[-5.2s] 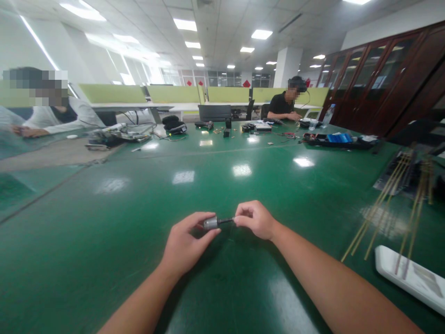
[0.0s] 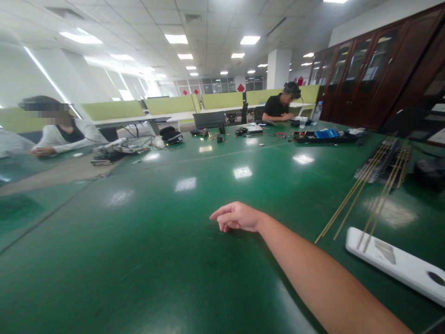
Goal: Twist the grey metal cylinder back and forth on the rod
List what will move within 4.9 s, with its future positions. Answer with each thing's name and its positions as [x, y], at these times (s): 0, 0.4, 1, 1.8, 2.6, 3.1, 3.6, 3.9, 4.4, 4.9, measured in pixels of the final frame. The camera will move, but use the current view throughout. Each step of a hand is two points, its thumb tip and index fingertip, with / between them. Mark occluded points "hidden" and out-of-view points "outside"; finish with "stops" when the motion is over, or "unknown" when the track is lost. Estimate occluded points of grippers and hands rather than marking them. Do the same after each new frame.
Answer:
grey metal cylinder with rod: hidden [168, 232] [204, 223] [207, 226] [206, 226] [205, 225] [204, 224] stops

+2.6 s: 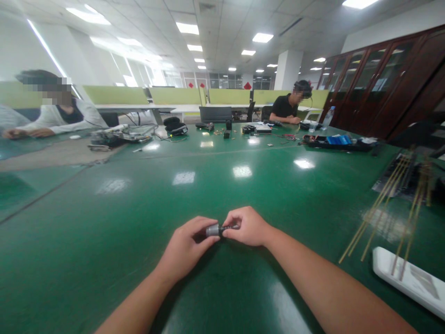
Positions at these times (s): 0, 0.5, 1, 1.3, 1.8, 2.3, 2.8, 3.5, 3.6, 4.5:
grey metal cylinder with rod: [214, 230] [213, 229] [212, 227] [211, 227] [211, 226] [210, 225] [210, 225] [209, 223] stops
left hand: [217, 235]/[219, 226] [216, 235]/[218, 224] [214, 232]/[216, 222] [214, 232]/[216, 221] [214, 232]/[216, 221] [214, 231]/[215, 220] [214, 230]/[214, 220] [213, 229]/[213, 218] stops
right hand: [223, 234]/[224, 231] [224, 232]/[225, 231] [226, 231]/[227, 229] [225, 231]/[227, 229] [226, 230]/[227, 228] [227, 228]/[229, 226] [227, 227]/[229, 226] [228, 226]/[230, 224] [228, 225]/[231, 224] [231, 219]/[234, 225]

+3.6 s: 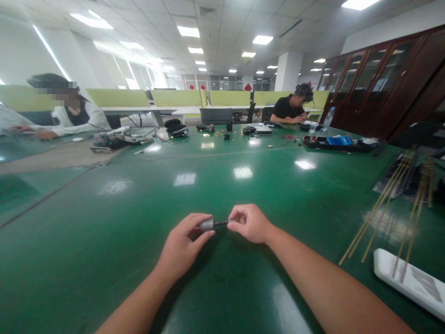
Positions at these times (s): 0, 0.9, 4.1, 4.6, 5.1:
right hand: [228, 227]/[231, 225] [231, 220]/[234, 226] [238, 221]/[229, 218] stops

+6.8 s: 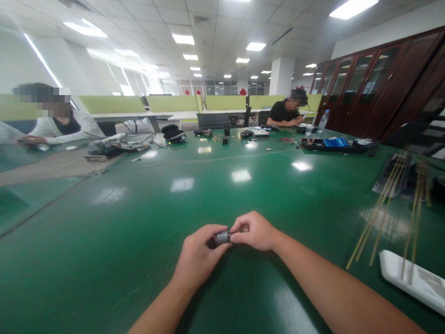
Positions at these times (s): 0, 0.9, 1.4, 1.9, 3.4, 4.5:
grey metal cylinder with rod: [222, 238] [222, 238] [222, 237] [221, 236] [217, 231] [213, 227]
left hand: [227, 242]/[227, 231] [227, 242]/[227, 231] [226, 241]/[227, 230] [225, 241]/[226, 230] [223, 235]/[221, 225] [220, 231]/[216, 220]
right hand: [230, 241]/[230, 239] [231, 240]/[232, 238] [230, 242]/[233, 236] [231, 241]/[234, 236] [236, 232]/[239, 229] [239, 228]/[242, 225]

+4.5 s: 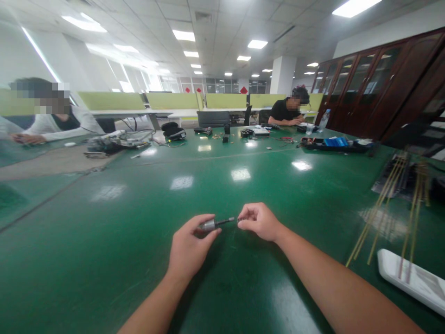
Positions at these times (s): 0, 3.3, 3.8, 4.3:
right hand: [237, 225]/[241, 222] [239, 229]/[232, 226] [238, 230]/[231, 227] [237, 227]/[232, 222]

